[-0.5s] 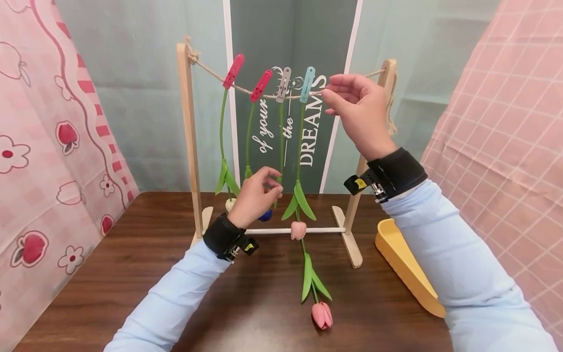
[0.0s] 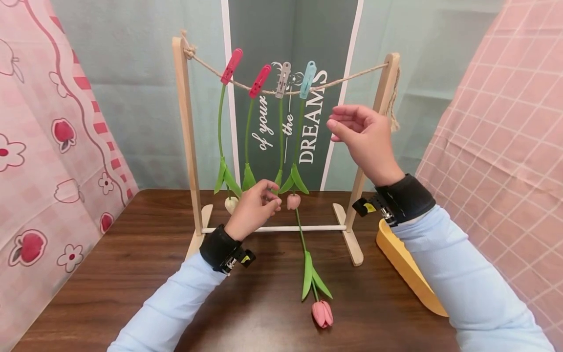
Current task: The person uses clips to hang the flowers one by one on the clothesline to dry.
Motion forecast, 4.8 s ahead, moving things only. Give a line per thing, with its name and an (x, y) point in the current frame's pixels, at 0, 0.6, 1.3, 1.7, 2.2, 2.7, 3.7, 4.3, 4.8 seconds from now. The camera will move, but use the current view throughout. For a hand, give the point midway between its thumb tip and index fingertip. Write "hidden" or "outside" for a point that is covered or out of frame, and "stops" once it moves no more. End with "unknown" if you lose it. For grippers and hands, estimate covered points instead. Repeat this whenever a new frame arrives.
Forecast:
left hand: (285, 197) (283, 211) (281, 222) (283, 230) (288, 235) (294, 243) (305, 250) (308, 248) (312, 250)
right hand: (336, 115) (340, 151) (347, 177) (354, 188) (363, 197) (373, 206) (404, 213) (421, 221) (427, 233)

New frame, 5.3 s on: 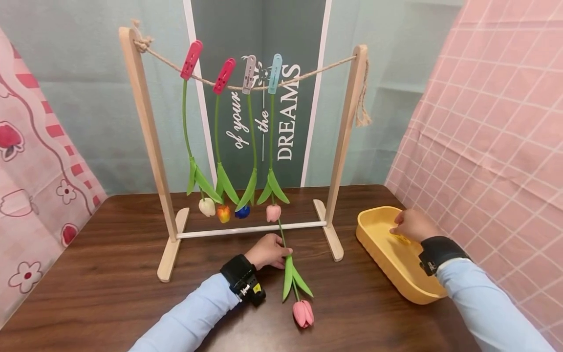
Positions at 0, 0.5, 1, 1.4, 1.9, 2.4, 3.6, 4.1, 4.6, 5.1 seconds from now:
deep pink tulip with green stem: (289, 263) (289, 262) (288, 264) (289, 264) (294, 264) (300, 264) (305, 242) (307, 221) (310, 200) (308, 187)
yellow clothes clip: (400, 238) hidden hidden hidden hidden hidden (380, 159) (371, 123) (349, 96) (333, 77)
left hand: (295, 253) (294, 255) (295, 257) (296, 256) (302, 256) (309, 254) (315, 231) (318, 211) (321, 189) (320, 178)
right hand: (402, 230) (403, 235) (403, 234) (404, 234) (403, 235) (394, 232) (388, 150) (382, 111) (359, 80) (342, 58)

